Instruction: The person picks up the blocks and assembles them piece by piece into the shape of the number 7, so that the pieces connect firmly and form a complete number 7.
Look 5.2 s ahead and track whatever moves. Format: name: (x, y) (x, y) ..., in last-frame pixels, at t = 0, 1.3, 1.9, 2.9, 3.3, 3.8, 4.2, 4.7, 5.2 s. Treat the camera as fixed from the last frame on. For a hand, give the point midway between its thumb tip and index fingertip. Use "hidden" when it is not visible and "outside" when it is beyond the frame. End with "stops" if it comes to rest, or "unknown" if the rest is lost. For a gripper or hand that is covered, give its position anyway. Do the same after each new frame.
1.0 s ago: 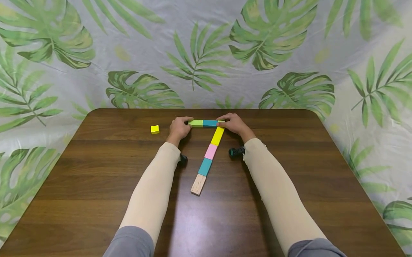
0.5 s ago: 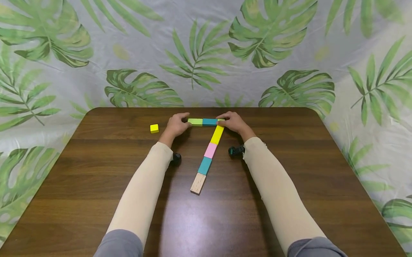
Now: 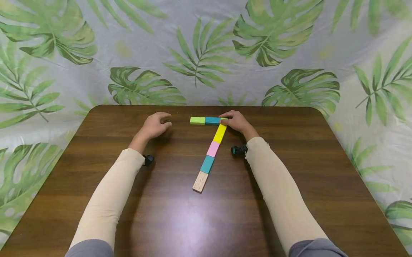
small yellow cube: (157, 127) (157, 127) (157, 127) (157, 126) (158, 126) (159, 124) (164, 123) (171, 123) (177, 122)
left hand: (175, 120) (158, 124) (159, 126) (159, 126) (160, 124) (162, 122) (167, 121) (173, 121) (179, 121)

